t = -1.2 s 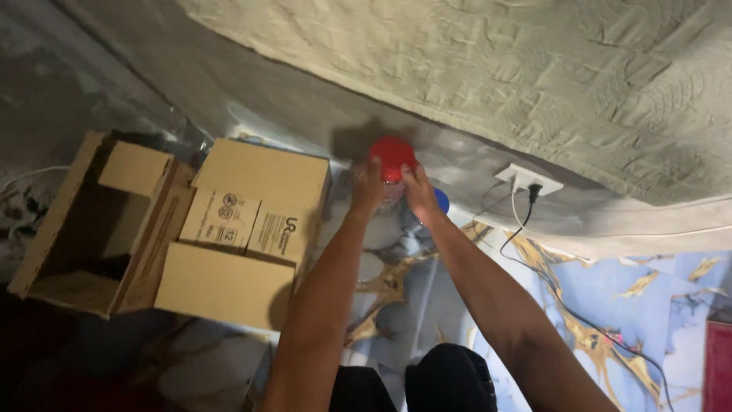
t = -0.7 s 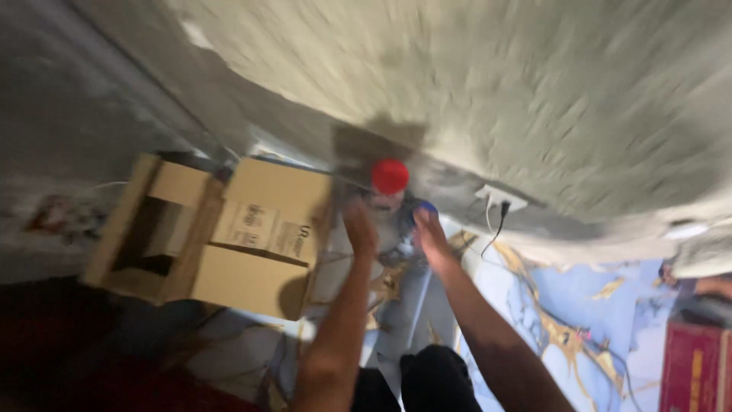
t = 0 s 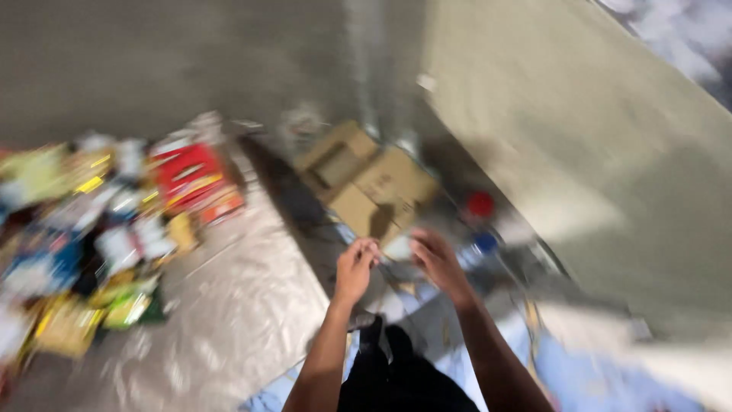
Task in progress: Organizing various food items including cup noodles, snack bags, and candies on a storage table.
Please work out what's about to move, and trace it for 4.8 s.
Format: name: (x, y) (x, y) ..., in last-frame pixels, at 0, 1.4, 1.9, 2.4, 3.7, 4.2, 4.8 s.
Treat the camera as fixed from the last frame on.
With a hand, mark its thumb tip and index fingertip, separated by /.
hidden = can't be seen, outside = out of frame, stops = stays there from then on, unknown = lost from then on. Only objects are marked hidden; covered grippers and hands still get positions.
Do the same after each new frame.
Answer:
red chocolate box: (191, 180) (191, 180) (191, 180) (191, 180) (96, 256) (25, 395) outside
red cardboard box lid with plain underside: (189, 173) (189, 173) (189, 173) (189, 173) (97, 253) (25, 393) outside
left hand: (370, 242)/(375, 242) outside (39, 361)/(57, 354) (124, 266)/(128, 256) (57, 284)/(58, 266) outside outside
right hand: (416, 242)/(412, 235) (56, 407)/(60, 397) (85, 329)/(91, 317) (168, 253)/(168, 243) (117, 261)/(129, 237) (45, 399)/(52, 367) outside/(12, 388)

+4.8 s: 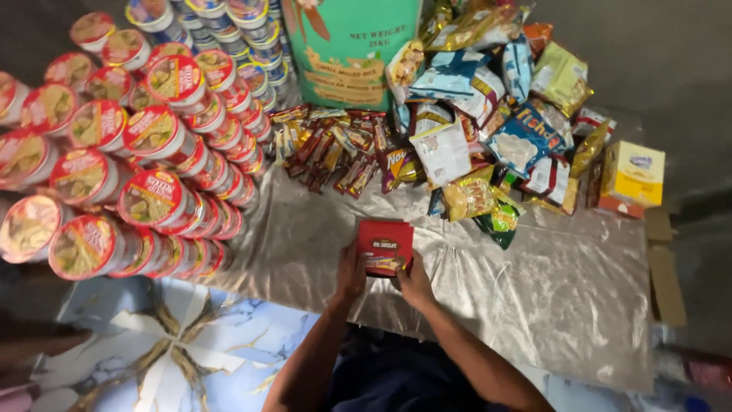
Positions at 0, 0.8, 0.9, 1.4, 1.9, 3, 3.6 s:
red chocolate box: (384, 250) (370, 245) (369, 240) (363, 246) (363, 246) (354, 241) (352, 261)
red cardboard box lid with plain underside: (384, 248) (370, 243) (370, 238) (379, 224) (446, 249) (425, 262) (425, 262)
left hand: (363, 254)/(356, 235) (355, 243)/(347, 224) (353, 237)/(347, 219) (356, 232)/(367, 211) (431, 238)/(417, 237) (338, 253)/(337, 231) (337, 275)/(339, 247)
right hand: (400, 261)/(410, 242) (386, 249)/(406, 235) (388, 247)/(404, 234) (393, 247)/(400, 222) (470, 242)/(475, 241) (379, 251)/(387, 238) (385, 279)/(394, 262)

